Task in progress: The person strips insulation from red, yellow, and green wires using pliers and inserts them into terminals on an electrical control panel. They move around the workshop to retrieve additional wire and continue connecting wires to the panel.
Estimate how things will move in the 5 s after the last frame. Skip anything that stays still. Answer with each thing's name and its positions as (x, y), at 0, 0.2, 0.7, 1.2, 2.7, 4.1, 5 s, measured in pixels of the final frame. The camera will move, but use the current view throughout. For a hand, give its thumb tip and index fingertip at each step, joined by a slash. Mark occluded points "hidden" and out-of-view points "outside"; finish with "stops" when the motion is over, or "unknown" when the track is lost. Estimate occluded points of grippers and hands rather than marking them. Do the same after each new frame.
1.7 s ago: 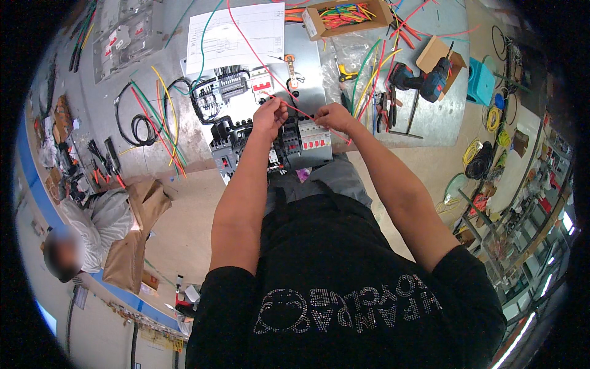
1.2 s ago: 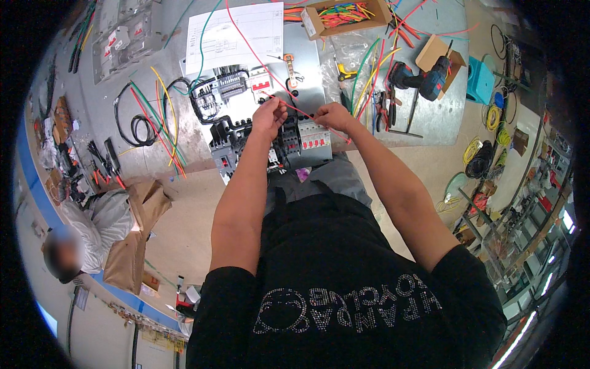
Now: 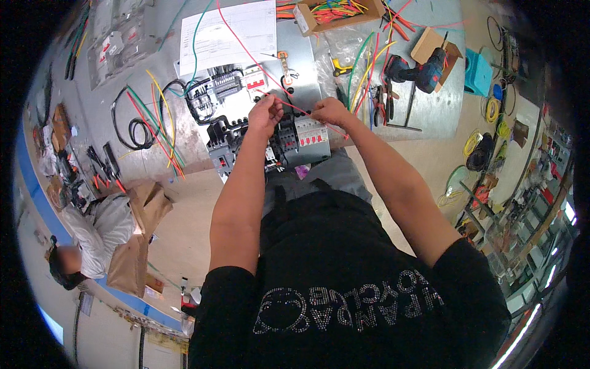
short red wire: (303, 111) (304, 112) (303, 112) (303, 112) (286, 171) (392, 207) (329, 157)
left hand: (270, 95)/(274, 97) (271, 95)/(274, 97) (271, 95)/(274, 96) (270, 95)/(274, 96) (231, 126)/(245, 123) (358, 219)/(362, 216) (231, 193)/(236, 192)
right hand: (312, 117)/(317, 117) (311, 117)/(317, 117) (311, 116)/(316, 116) (311, 116)/(315, 115) (302, 188)/(302, 181) (372, 234)/(377, 222) (414, 142)/(400, 140)

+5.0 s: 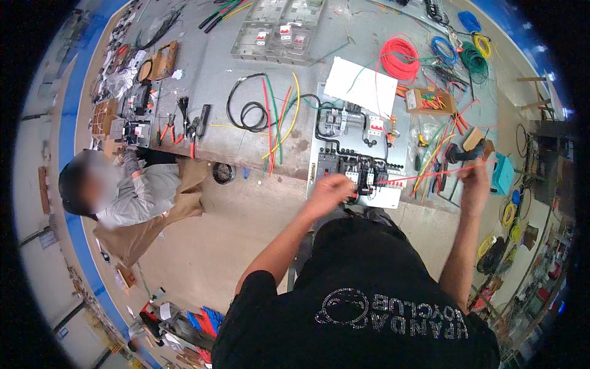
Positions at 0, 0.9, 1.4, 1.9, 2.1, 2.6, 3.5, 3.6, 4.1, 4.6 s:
short red wire: (431, 174) (428, 197) (432, 186) (424, 145) (437, 146) (453, 155) (452, 161) (450, 160) (448, 159) (419, 173)
short yellow wire: (226, 126) (237, 140) (194, 90) (419, 140) (428, 149) (438, 161) (441, 174) (439, 173) (423, 195) (403, 147)
left hand: (352, 185)/(353, 188) (221, 130)/(222, 135) (200, 92)/(199, 95) (405, 152)/(404, 151) (409, 157)/(410, 161) (421, 167)/(419, 171) (427, 177)/(427, 174) (426, 176)/(426, 173) (420, 165)/(421, 167) (395, 144)/(397, 145)
right hand: (478, 164)/(471, 165) (447, 175)/(444, 182) (451, 170)/(445, 175) (412, 132)/(405, 137) (429, 131)/(419, 137) (445, 140)/(440, 144) (440, 152)/(438, 155) (439, 150)/(436, 153) (438, 141)/(432, 138) (406, 174)/(404, 172)

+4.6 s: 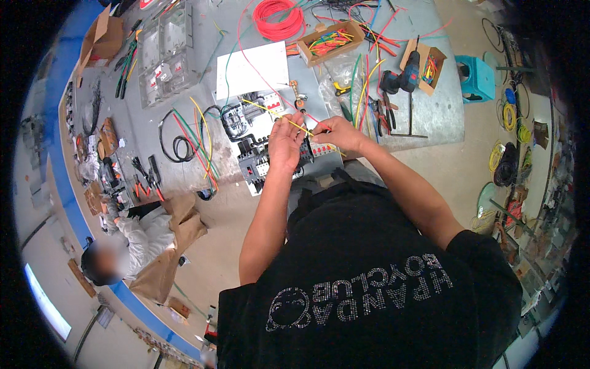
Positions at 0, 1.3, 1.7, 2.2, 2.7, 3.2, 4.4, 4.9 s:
short red wire: (334, 132) (340, 135) (340, 134) (339, 129) (349, 136) (346, 140) stops
short yellow wire: (288, 121) (313, 132) (309, 130) stops
left hand: (284, 119)/(290, 117) (329, 163)/(316, 155) (279, 128)/(280, 129) (275, 119)/(277, 120) (276, 119)/(277, 119) (276, 119)/(277, 119) (279, 118)/(283, 118) (279, 118)/(282, 119)
right hand: (315, 141)/(316, 139) (329, 138)/(332, 135) (331, 138)/(334, 136) (329, 133)/(334, 135) (336, 140)/(341, 141) (338, 151)/(346, 151) stops

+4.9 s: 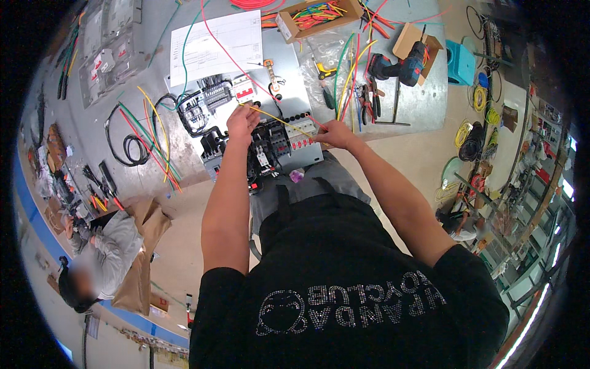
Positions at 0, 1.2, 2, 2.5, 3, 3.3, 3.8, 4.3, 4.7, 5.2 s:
short red wire: (325, 132) (303, 116) (297, 117) (334, 142) (352, 185) (344, 182) (330, 90) (324, 218) (366, 272) (343, 304)
short yellow wire: (281, 121) (279, 119) (276, 120) (156, 109) (154, 51) (160, 45) (184, 190) (257, 288) (307, 303) (287, 319)
short green wire: (162, 34) (162, 34) (162, 34) (162, 34) (167, 27) (154, 27) (198, 136) (291, 317) (342, 331) (317, 343)
left hand: (247, 104)/(250, 104) (245, 105)/(249, 104) (242, 106)/(247, 105) (160, 104)/(164, 109) (162, 53)/(154, 53) (162, 48)/(158, 49) (201, 181)/(207, 176) (276, 282)/(277, 279) (330, 295)/(323, 293) (303, 314)/(295, 314)
right hand: (314, 140)/(322, 139) (298, 130)/(309, 127) (294, 134)/(302, 130) (316, 141)/(324, 144) (338, 179)/(341, 185) (331, 183)/(335, 188) (297, 67)/(285, 52) (280, 248)/(281, 235) (328, 294)/(332, 283) (316, 320)/(296, 308)

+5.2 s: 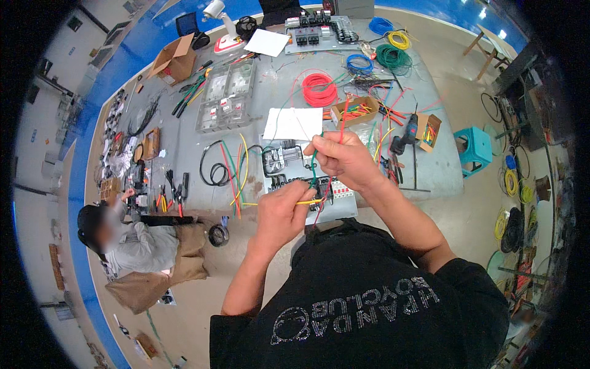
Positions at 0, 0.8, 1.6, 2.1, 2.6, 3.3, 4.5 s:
short red wire: (336, 161) (319, 163) (321, 177) (326, 168) (331, 172) (332, 185) (338, 192)
short yellow wire: (297, 203) (279, 206) (278, 208) (276, 197) (284, 195) (284, 200) (284, 211)
short green wire: (313, 175) (296, 177) (295, 183) (291, 185) (294, 194) (297, 190) (302, 203)
left hand: (311, 194)/(305, 194) (295, 194)/(295, 189) (293, 196)/(293, 192) (292, 188)/(293, 191) (300, 190)/(305, 193) (299, 196)/(302, 196) (301, 209)/(308, 205)
right hand: (316, 140)/(307, 152) (296, 153)/(298, 167) (294, 192)/(301, 186) (298, 173)/(304, 175) (305, 174)/(312, 179) (305, 173)/(312, 186) (312, 179)/(315, 194)

